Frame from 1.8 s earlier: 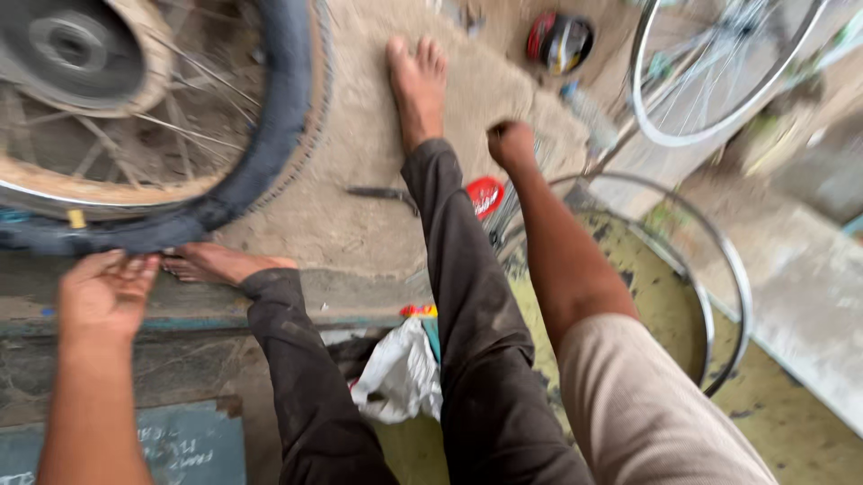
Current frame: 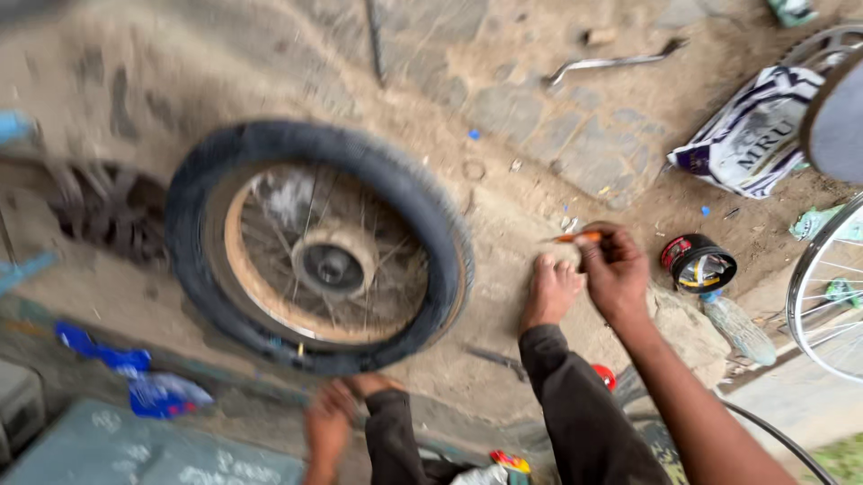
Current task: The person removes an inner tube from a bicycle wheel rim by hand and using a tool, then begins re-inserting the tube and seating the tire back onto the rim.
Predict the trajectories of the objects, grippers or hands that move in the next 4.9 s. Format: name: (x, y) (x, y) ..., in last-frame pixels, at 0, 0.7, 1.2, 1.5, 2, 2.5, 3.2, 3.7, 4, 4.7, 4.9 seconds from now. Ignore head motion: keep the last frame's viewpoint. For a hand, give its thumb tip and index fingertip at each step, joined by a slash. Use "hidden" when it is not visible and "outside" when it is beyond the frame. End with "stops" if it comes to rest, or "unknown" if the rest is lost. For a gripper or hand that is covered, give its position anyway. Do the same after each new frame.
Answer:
black inner tube with brass valve: (299, 360) (301, 336) (302, 334) (306, 334) (297, 339) (291, 339) (287, 341) (285, 345) (285, 343) (303, 351) (303, 351)
orange-handled valve tool: (580, 238) (274, 352) (273, 354) (270, 358) (266, 370) (278, 355) (273, 359) (279, 347) (286, 342) (458, 344) (557, 328)
left hand: (350, 387)/(357, 391) (316, 338)/(317, 328) (323, 333)/(323, 324) (325, 335)/(324, 326) (325, 333)/(325, 328) (326, 329)/(328, 325) (329, 328)/(326, 328) (331, 328)/(326, 323) (330, 321)/(327, 317) (462, 346)/(464, 331) (531, 381)/(527, 340)
right hand: (588, 239)/(592, 231) (321, 320)/(320, 312) (322, 315)/(323, 307) (316, 320)/(319, 314) (314, 326)/(315, 322) (317, 319)/(332, 310) (310, 318)/(322, 310) (315, 320)/(325, 303) (323, 314)/(319, 298) (464, 336)/(459, 326) (548, 322)/(542, 314)

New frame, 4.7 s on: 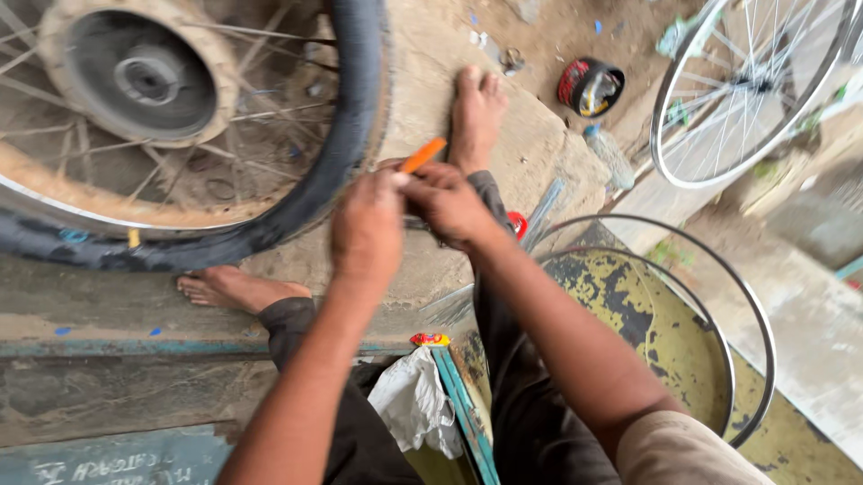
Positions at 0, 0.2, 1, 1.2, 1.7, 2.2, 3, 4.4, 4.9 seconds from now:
black inner tube with brass valve: (132, 253) (132, 253) (112, 297) (87, 317) hidden hidden outside outside (604, 162)
orange-handled valve tool: (421, 156) (505, 140) (472, 173) stops
grey slit rubber tube liner: hidden hidden hidden hidden hidden hidden outside outside (72, 243)
left hand: (397, 193)/(396, 173) (491, 211)/(481, 160) (164, 312)/(155, 311) (117, 298)/(127, 300) unknown
right hand: (398, 179)/(382, 173) (480, 155)/(468, 150) (429, 160)/(427, 141) (264, 291)/(201, 224) outside/(273, 444) (578, 393)/(575, 317) (638, 295)/(645, 253) (764, 207)/(746, 145) (629, 195)/(590, 201)

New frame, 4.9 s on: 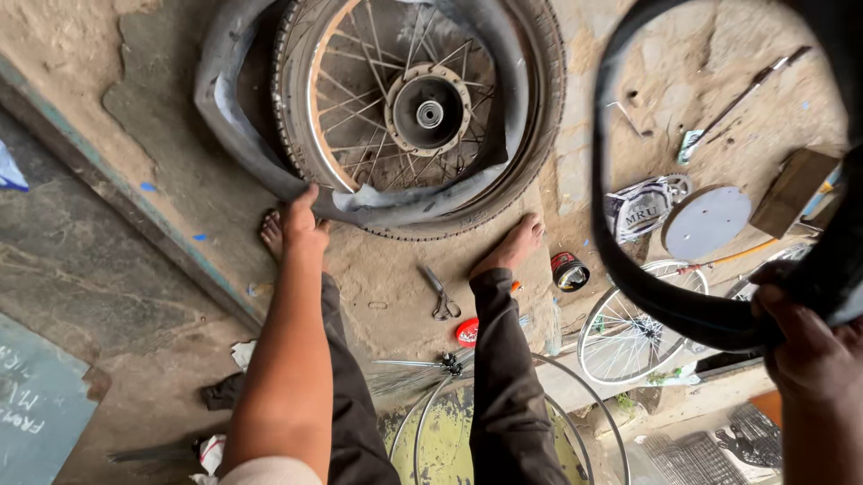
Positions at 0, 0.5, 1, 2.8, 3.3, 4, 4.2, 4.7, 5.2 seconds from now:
black inner tube with brass valve: (829, 256) (853, 249) outside (355, 259) (346, 260) (357, 244) (352, 236) (353, 254) (360, 254)
grey slit rubber tube liner: (236, 141) (385, 65) (273, 104) (289, 212) (292, 205) (301, 214) (290, 176) (284, 202) (285, 202)
left hand: (311, 184)/(307, 184) (463, 133)/(439, 79) (379, 336)/(394, 291) (337, 227)/(286, 221) (322, 242)/(279, 231) (285, 155)/(266, 125) (280, 158)/(261, 125) (372, 284)/(361, 267) (411, 282)/(397, 268)
right hand: (760, 302)/(752, 292) (783, 311)/(784, 304) (837, 325)/(851, 312) (379, 176)/(386, 173) unknown

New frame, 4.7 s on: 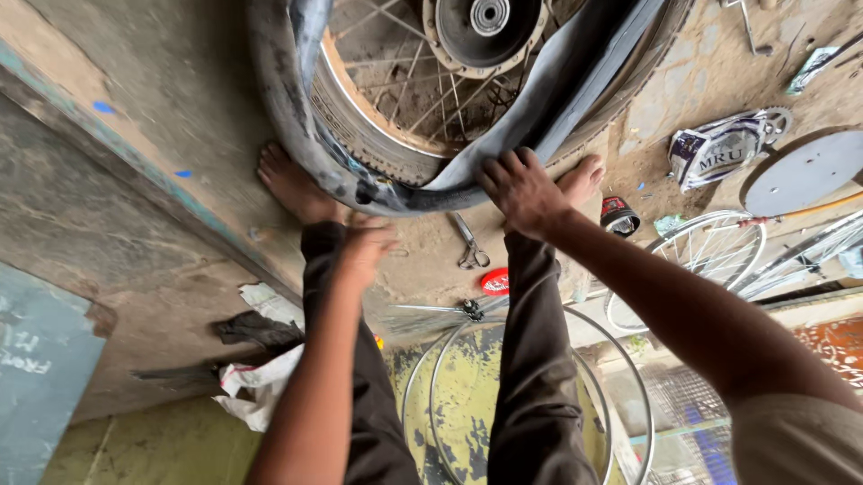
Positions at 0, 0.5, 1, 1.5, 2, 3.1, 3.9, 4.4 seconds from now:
black inner tube with brass valve: (371, 186) (379, 188) (373, 187) (380, 201) (374, 200) (387, 196) (386, 211) (428, 191)
grey slit rubber tube liner: (283, 108) (284, 107) (286, 109) (295, 128) (286, 124) (299, 127) (306, 143) (344, 104)
left hand: (390, 224)/(377, 201) (437, 225)/(421, 206) (457, 231)/(448, 214) (442, 229)/(442, 221) (437, 213)/(436, 206) (508, 231)/(497, 210) (425, 244)/(424, 221) (365, 93)/(355, 80)
right hand: (505, 204)/(482, 170) (458, 202)/(450, 179) (409, 224)/(397, 193) (440, 213)/(425, 178) (470, 173)/(429, 150) (510, 198)/(514, 183) (470, 281)/(464, 219) (490, 271)/(498, 249)

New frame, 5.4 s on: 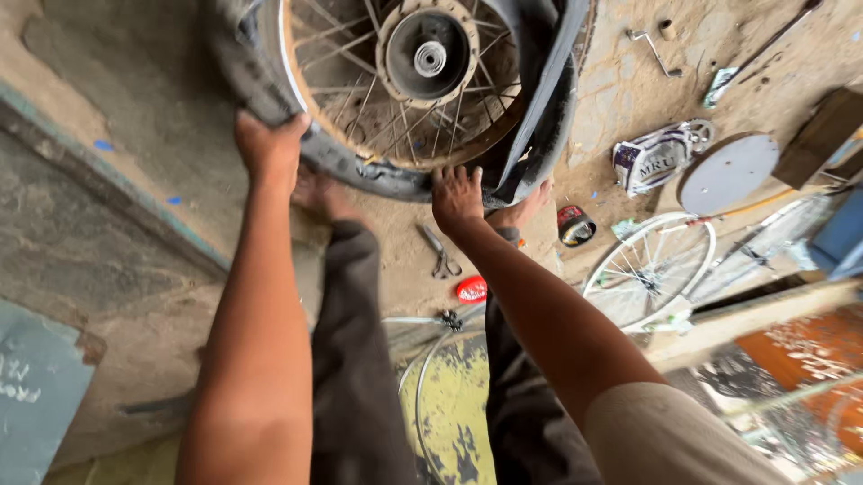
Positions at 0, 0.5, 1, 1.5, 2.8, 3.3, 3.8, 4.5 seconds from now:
black inner tube with brass valve: (378, 170) (390, 171) (394, 171) (384, 154) (381, 118) (381, 150) (367, 160) (349, 175)
grey slit rubber tube liner: (263, 81) (279, 46) (277, 30) (258, 21) outside outside outside outside
spoked motorcycle wheel with tire: (430, 58) (430, 58) (450, 75) (444, 67) (452, 32) (446, 63) (437, 59) (430, 80)
left hand: (308, 113)/(267, 101) (326, 123)/(292, 110) (340, 119)/(292, 97) (398, 204)/(398, 182) outside (331, 101)/(228, 72) (312, 126)/(232, 99) (314, 150)/(243, 146)
right hand: (443, 191)/(441, 164) (460, 189)/(465, 167) (457, 179)/(454, 172) (446, 176)/(445, 162) (337, 32)/(338, 13) (333, 30)/(354, 22) (291, 104)/(300, 120) (391, 207)/(384, 191)

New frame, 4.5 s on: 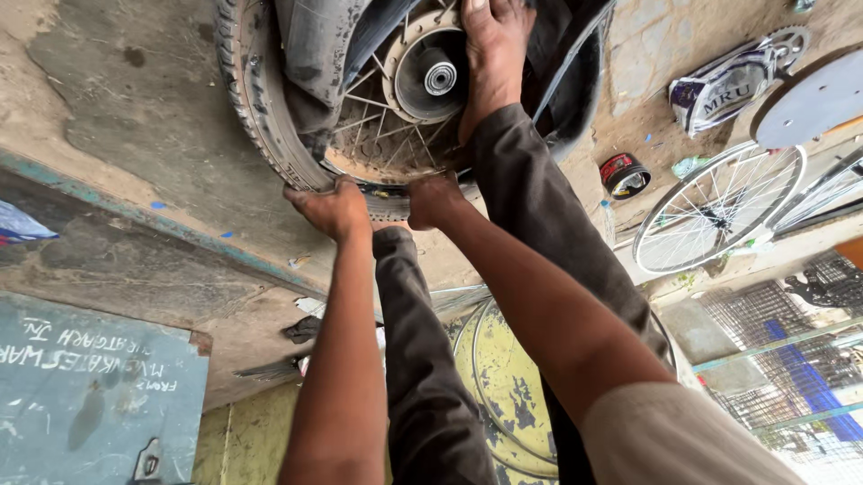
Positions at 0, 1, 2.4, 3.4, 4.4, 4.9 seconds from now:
black inner tube with brass valve: (378, 190) (382, 191) (372, 192) (359, 196) (343, 191) (348, 174)
spoked motorcycle wheel with tire: (440, 78) (435, 85) (454, 86) (435, 89) (422, 87) (435, 83)
left hand: (342, 180)/(282, 190) (357, 186)/(329, 186) (373, 192)/(340, 201) (369, 200)/(353, 207) (360, 198)/(335, 198) (365, 188)/(338, 180)
right hand: (420, 215)/(412, 197) (403, 211)/(387, 192) (394, 185)/(389, 187) (401, 180)/(402, 191) (395, 138)/(367, 168) (414, 135)/(376, 150)

